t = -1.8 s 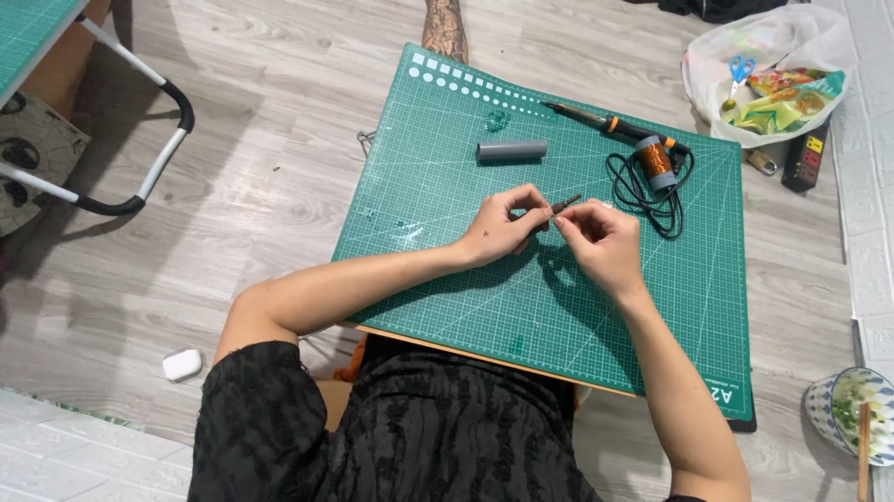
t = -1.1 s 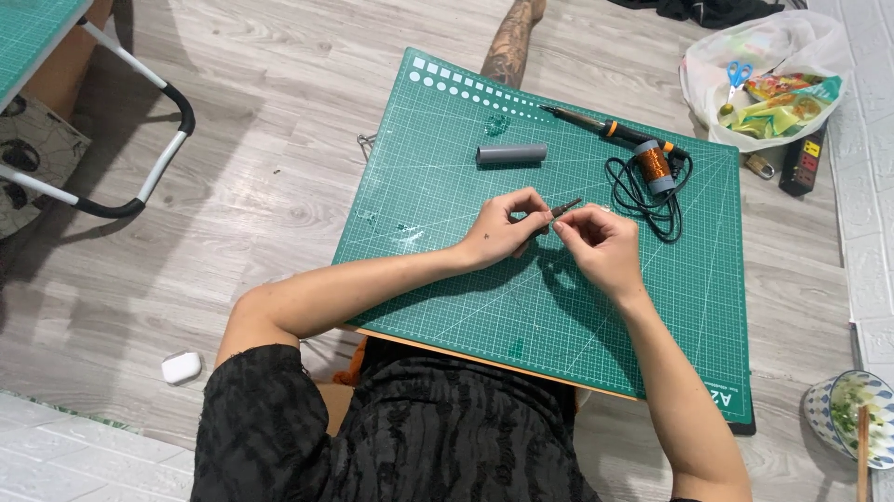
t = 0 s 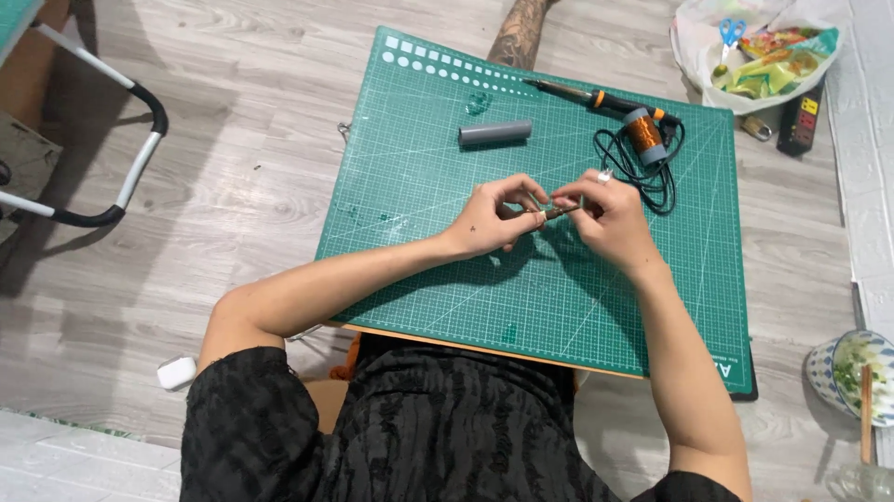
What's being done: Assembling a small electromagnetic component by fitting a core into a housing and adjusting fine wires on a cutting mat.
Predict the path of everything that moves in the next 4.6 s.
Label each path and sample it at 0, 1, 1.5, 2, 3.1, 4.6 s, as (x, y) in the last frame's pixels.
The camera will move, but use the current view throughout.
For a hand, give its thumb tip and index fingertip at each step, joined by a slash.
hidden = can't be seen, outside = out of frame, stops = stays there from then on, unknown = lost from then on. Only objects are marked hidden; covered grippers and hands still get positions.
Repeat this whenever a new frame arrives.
dark tapered rod with fine copper wire: (549, 215) (550, 214) (533, 186) (529, 182) (534, 190) (536, 190)
left hand: (539, 215)/(545, 203) (540, 215)/(544, 213) (530, 184)/(529, 182) (523, 180)/(525, 184) (530, 187)/(531, 193) (531, 184)/(531, 192)
right hand: (559, 198)/(557, 198) (562, 200)/(565, 207) (565, 200)/(556, 210) (576, 200)/(534, 199) (539, 204)/(540, 186) (558, 201)/(539, 193)

